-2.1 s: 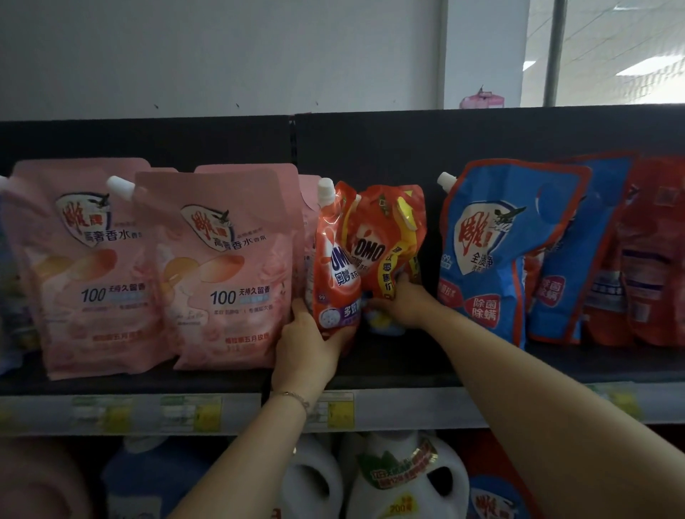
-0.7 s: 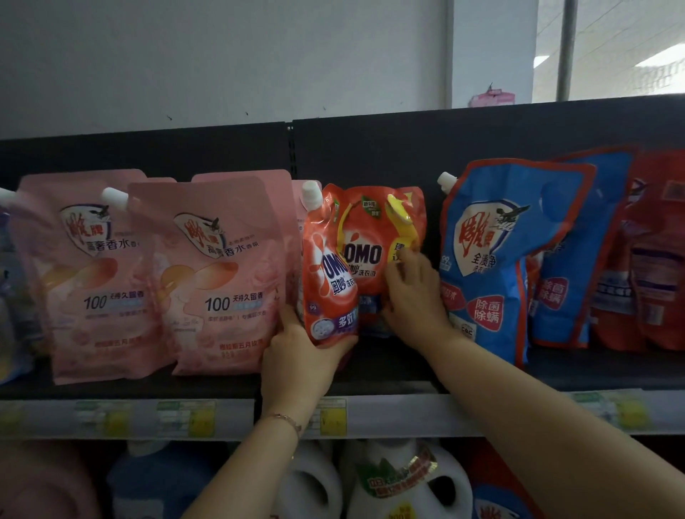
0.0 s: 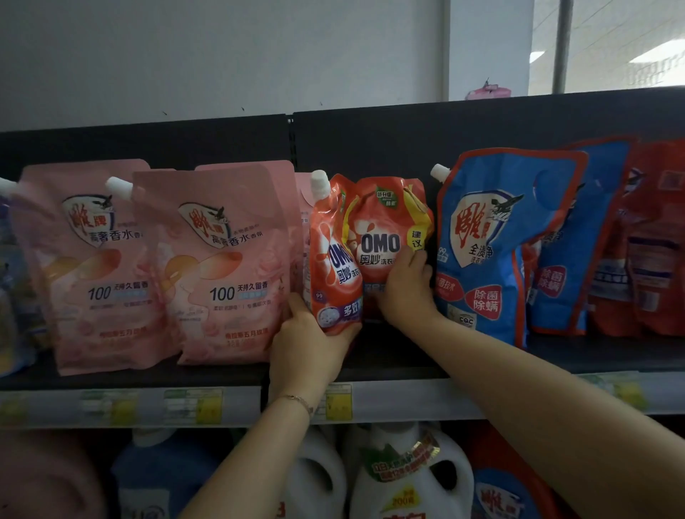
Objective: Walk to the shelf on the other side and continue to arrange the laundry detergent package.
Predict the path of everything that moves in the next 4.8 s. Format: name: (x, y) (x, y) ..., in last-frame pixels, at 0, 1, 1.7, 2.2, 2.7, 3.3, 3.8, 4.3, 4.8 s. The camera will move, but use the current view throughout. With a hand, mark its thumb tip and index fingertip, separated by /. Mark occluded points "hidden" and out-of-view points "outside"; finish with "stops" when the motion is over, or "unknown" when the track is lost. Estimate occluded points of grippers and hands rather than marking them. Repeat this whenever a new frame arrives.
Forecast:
red OMO detergent pouch with purple band: (335, 262) (338, 259) (337, 265) (359, 268) (360, 265) (361, 260) stops
left hand: (363, 318)/(308, 297) (359, 318)/(310, 298) (352, 321)/(312, 294) (360, 334)/(334, 294) (352, 323)/(329, 324) (356, 334)/(351, 276) (353, 333)/(351, 281) (362, 337)/(356, 319) (357, 323)/(352, 333)
right hand: (370, 291)/(404, 248) (361, 262)/(390, 259) (358, 263)/(387, 271) (390, 305)/(392, 312) (365, 328)/(381, 331) (360, 334)/(356, 281) (373, 335)/(360, 279) (362, 340)/(363, 338) (398, 329)/(401, 328)

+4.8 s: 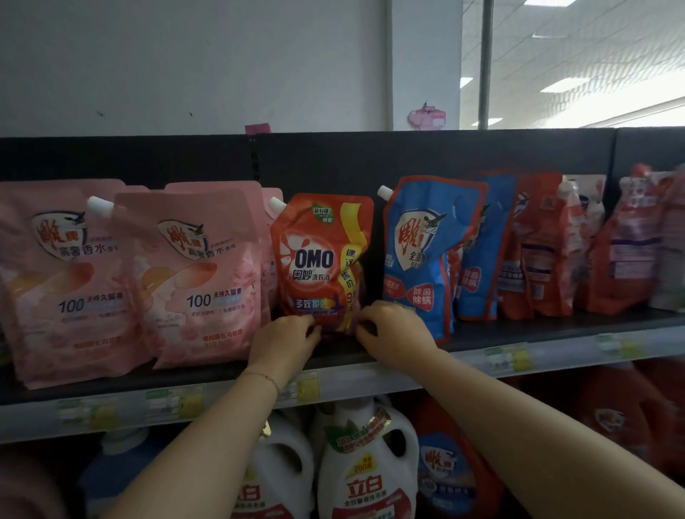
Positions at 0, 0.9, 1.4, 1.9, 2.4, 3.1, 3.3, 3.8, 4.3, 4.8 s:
red OMO detergent pouch with blue band: hidden (463, 260) (463, 260) (463, 260) (446, 258) (449, 258) (453, 261) (509, 257) (505, 234) (435, 251)
blue Diao detergent pouch: (426, 255) (424, 251) (423, 249) (403, 247) (390, 254) (389, 253) (386, 254) (390, 253) (421, 252) (421, 252)
left hand: (321, 320)/(317, 330) (438, 326)/(390, 284) (448, 328)/(392, 288) (422, 313)/(376, 282) (397, 289)/(372, 286) (411, 296)/(379, 285) (412, 298)/(385, 290) (420, 294)/(396, 291) (432, 227)/(447, 245) (406, 247)/(409, 245)
right hand: (355, 323)/(358, 322) (429, 299)/(454, 334) (425, 307)/(443, 276) (421, 314)/(419, 277) (423, 305)/(440, 294) (431, 286)/(443, 290) (435, 286)/(440, 288) (469, 272)/(486, 294) (461, 268)/(480, 289) (383, 293)/(402, 309)

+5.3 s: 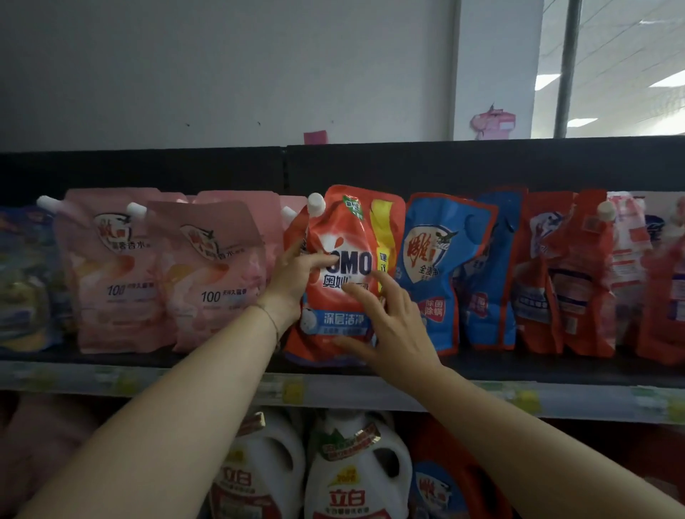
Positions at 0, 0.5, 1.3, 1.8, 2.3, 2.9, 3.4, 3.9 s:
red OMO detergent pouch with blue band: (347, 274) (313, 282) stops
blue Diao detergent pouch: (439, 268) (439, 268) (439, 268) (439, 268) (433, 261) (422, 267) stops
left hand: (337, 258)/(339, 244) (303, 276)/(290, 249) (287, 329)/(293, 291) (299, 316)/(306, 287) (407, 315)/(410, 296) (452, 319)/(411, 294) (453, 319)/(404, 285) (458, 330)/(403, 285)
right hand: (336, 330)/(348, 281) (302, 348)/(301, 299) (283, 334)/(321, 273) (301, 338)/(315, 279) (431, 335)/(436, 326) (478, 325)/(506, 313) (475, 324)/(514, 305) (486, 319)/(499, 320)

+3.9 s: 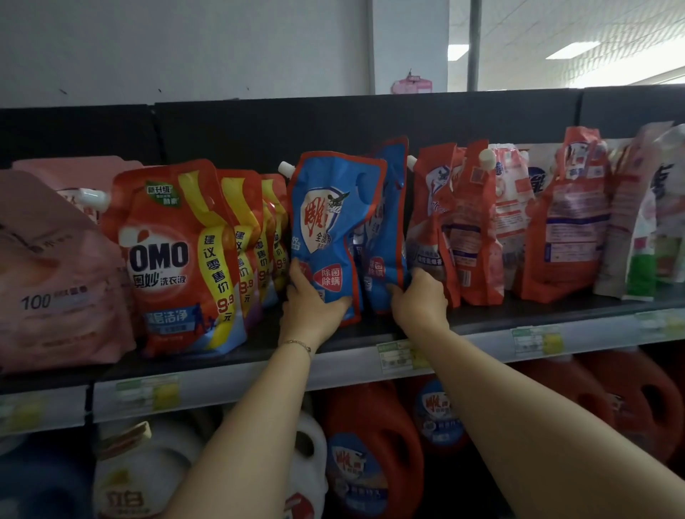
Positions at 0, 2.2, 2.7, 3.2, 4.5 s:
blue Diao detergent pouch: (330, 235) (332, 215) (338, 213) (346, 210) hidden
blue Diao detergent pouch: (385, 227) (379, 219) (388, 222) (398, 225) (351, 238)
left hand: (357, 296)/(301, 255) (372, 292)/(345, 262) unknown
right hand: (388, 282)/(401, 281) (398, 300)/(425, 244) unknown

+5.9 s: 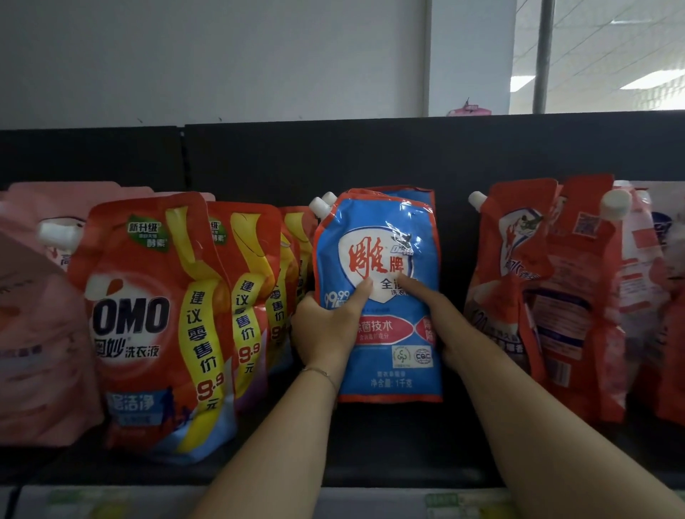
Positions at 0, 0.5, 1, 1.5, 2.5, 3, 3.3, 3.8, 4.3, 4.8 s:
red Diao detergent pouch: (510, 278) (510, 278) (510, 278) (510, 278) (510, 278) (510, 278) (510, 278) (514, 296) (487, 286) (477, 291)
red Diao detergent pouch: (583, 297) (583, 297) (583, 297) (583, 297) (583, 297) (583, 297) (583, 297) (598, 303) (556, 298) (552, 299)
left hand: (368, 279)/(347, 286) (358, 275)/(335, 284) (382, 357)/(313, 289) (368, 397)/(362, 291) (413, 392)/(414, 341) (599, 489)/(588, 404) (578, 505)/(565, 428) (567, 403)/(516, 341) (568, 384)/(472, 304) (532, 374)/(471, 309)
right hand: (389, 286)/(387, 291) (379, 277)/(410, 301) (383, 363)/(470, 257) (402, 394)/(371, 318) (451, 387)/(445, 355) outside outside (675, 411)/(651, 378) (556, 351)/(582, 304) (554, 342)/(566, 303)

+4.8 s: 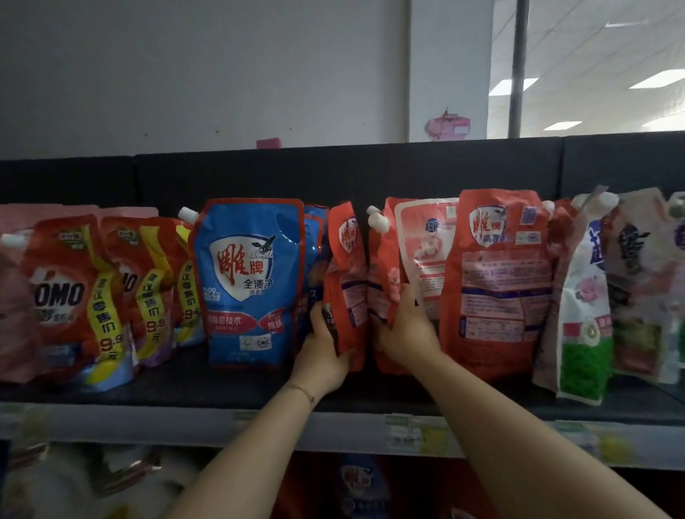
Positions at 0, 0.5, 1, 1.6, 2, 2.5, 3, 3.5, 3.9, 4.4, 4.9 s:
red Diao detergent pouch: (345, 284) (350, 286) (349, 282) (348, 283) (355, 288) (347, 293) (324, 293) (279, 297) stops
red Diao detergent pouch: (385, 289) (386, 288) (399, 282) (399, 282) (399, 282) (399, 282) (399, 282) (399, 282) (401, 277) (369, 299) (370, 294)
red Diao detergent pouch: (497, 284) (497, 284) (497, 284) (497, 284) (497, 284) (497, 284) (497, 284) (497, 284) (498, 280) (506, 283) (547, 286)
white and green detergent pouch: (578, 297) (578, 297) (578, 297) (578, 297) (578, 297) (578, 297) (578, 297) (578, 297) (578, 297) (578, 297) (637, 290)
left hand: (357, 344)/(319, 295) (364, 341)/(327, 299) (367, 338)/(357, 309) (329, 319)/(322, 316) (325, 302)/(324, 316) (303, 306)/(303, 327) (300, 317)/(287, 313) (360, 324)/(360, 319) (438, 333)/(381, 292) (385, 337)/(344, 305) (383, 342)/(351, 301)
right hand: (375, 321)/(394, 292) (373, 344)/(415, 296) (366, 328)/(369, 334) (371, 335)/(372, 344) (353, 344)/(377, 351) (349, 344)/(367, 331) (327, 352)/(334, 319) (358, 353)/(354, 354) (428, 343)/(425, 330) (459, 369)/(455, 327) (502, 379)/(496, 320)

